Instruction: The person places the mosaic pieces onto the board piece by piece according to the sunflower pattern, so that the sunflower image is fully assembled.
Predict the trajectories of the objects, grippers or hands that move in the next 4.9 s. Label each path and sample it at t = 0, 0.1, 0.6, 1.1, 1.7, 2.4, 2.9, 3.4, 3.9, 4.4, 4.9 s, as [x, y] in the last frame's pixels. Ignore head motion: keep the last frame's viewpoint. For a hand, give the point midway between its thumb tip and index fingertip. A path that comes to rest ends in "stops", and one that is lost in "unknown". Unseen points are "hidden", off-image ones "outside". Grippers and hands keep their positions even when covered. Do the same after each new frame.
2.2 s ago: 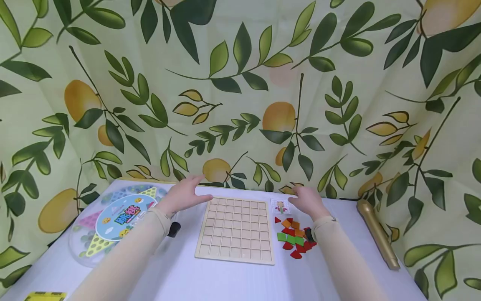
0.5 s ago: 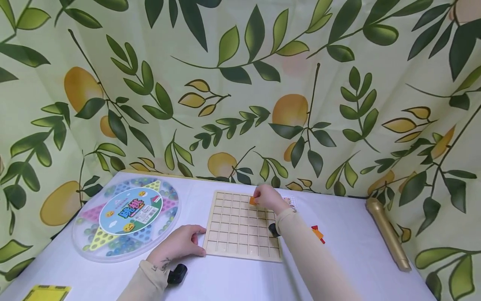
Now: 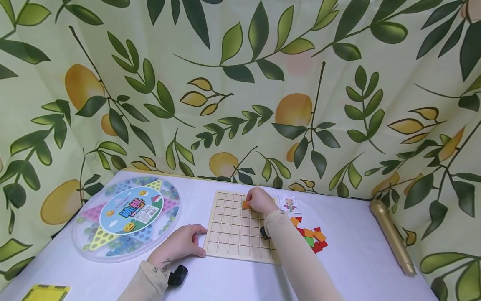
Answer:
red triangle tile: [299, 219] [299, 219] [299, 219] [299, 219] [299, 218] [270, 195] [238, 201] stops
right hand: [250, 205] [249, 205] [256, 200] [300, 217] [302, 224] [270, 199] [240, 203] [240, 205] [240, 206] [252, 194] [288, 220]

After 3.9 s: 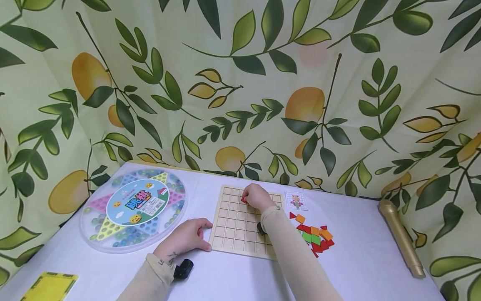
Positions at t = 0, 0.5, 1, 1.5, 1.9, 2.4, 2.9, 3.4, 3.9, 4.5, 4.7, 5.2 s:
red triangle tile: [292, 216] [292, 216] [292, 216] [292, 215] [279, 207] [262, 202] [260, 202] [261, 202] [260, 202] [259, 202] [258, 202] hidden
right hand: [246, 202] [258, 190] [295, 217] [295, 221] [284, 209] [266, 202] [264, 203] [264, 205] [264, 205] [264, 204] [264, 204] [261, 197]

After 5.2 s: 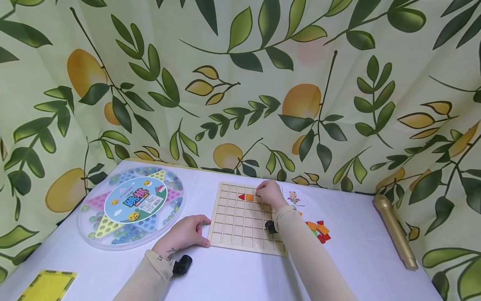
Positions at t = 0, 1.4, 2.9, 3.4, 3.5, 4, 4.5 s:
orange square tile: [312, 226] [312, 226] [312, 226] [312, 226] [312, 226] [313, 226] [274, 207]
orange square tile: [322, 229] [322, 229] hidden [321, 228] [322, 229] [327, 229] [333, 230]
right hand: [259, 194] [261, 200] [324, 227] [328, 233] [332, 233] [325, 232] [278, 209]

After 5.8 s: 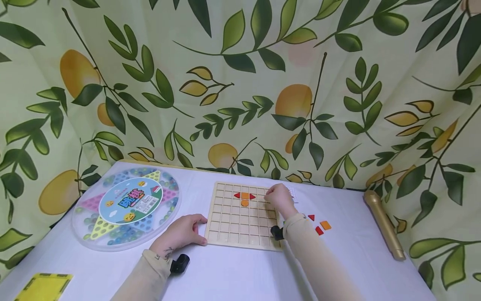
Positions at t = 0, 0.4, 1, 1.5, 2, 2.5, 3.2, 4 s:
orange square tile: [291, 211] [290, 211] [282, 201] [236, 201] stops
orange square tile: [305, 222] [305, 222] [305, 222] [305, 222] [305, 222] [305, 222] [304, 222] [266, 202]
right hand: [269, 200] [295, 216] [287, 206] [241, 202] [238, 202] [266, 199] [310, 226] [273, 204]

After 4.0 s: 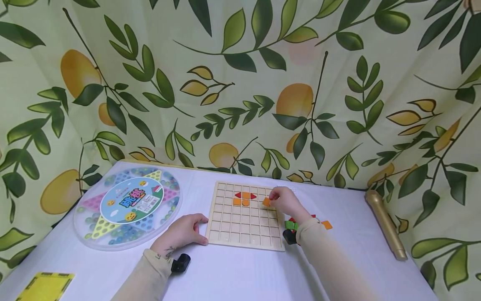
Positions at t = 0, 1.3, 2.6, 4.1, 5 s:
orange square tile: [267, 201] [255, 203] stops
orange square tile: [327, 225] hidden [309, 209] [245, 210] [245, 210]
right hand: [274, 204] [298, 204] [314, 211] [259, 204] [317, 220]

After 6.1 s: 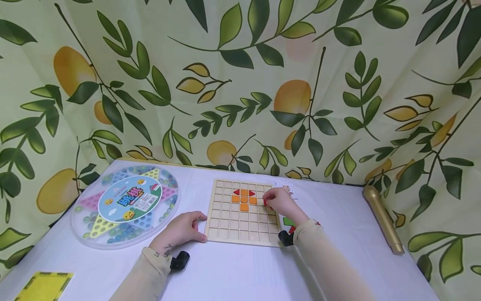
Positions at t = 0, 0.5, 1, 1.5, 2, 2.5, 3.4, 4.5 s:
red triangle tile: [265, 202] [253, 208] [252, 208] [252, 208] [252, 208] [253, 209] [253, 209] hidden
red triangle tile: [294, 215] [294, 215] [294, 215] [294, 215] [294, 215] [294, 215] [293, 212] [239, 205]
right hand: [268, 202] [256, 209] [255, 211] [254, 211] [256, 208] [290, 204] [294, 219] [240, 205]

